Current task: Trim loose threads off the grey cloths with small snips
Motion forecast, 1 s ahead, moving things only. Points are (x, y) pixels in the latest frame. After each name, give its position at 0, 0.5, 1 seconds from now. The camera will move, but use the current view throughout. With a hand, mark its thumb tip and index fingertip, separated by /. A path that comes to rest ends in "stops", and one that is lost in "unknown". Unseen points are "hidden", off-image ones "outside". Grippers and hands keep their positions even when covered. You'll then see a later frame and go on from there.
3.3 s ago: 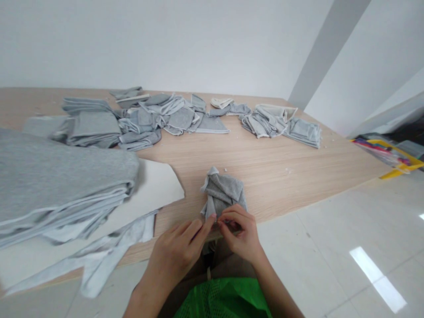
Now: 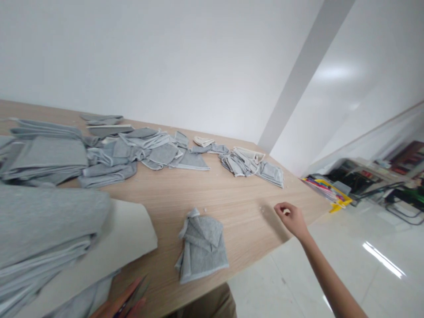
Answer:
right hand: (276, 208)/(275, 211) (268, 207)/(265, 208) (257, 237)/(250, 230)

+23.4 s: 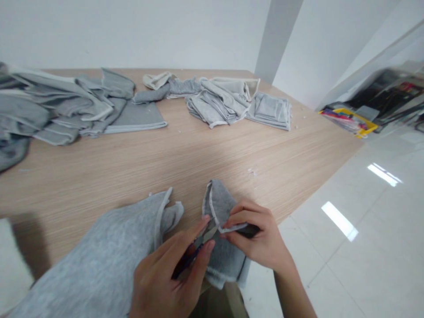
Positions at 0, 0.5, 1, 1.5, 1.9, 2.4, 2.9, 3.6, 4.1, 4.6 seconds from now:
purple-handled thread snips: (196, 247) (202, 253) (209, 247) (213, 246) (209, 247) (205, 252) (188, 246) (214, 192) (211, 246) (213, 242)
small grey cloth with white edging: (224, 228) (225, 224) (225, 224) (225, 225) (224, 226) (223, 226) (222, 227) (229, 239) (225, 229) (224, 227)
left hand: (210, 246)/(209, 222) (216, 255)/(219, 227) (221, 251)/(223, 226) (218, 248)/(225, 228) (220, 246)/(221, 226) (219, 247)/(223, 229) (204, 239)/(206, 223) (233, 197)/(229, 177) (218, 248)/(223, 225) (219, 243)/(223, 222)

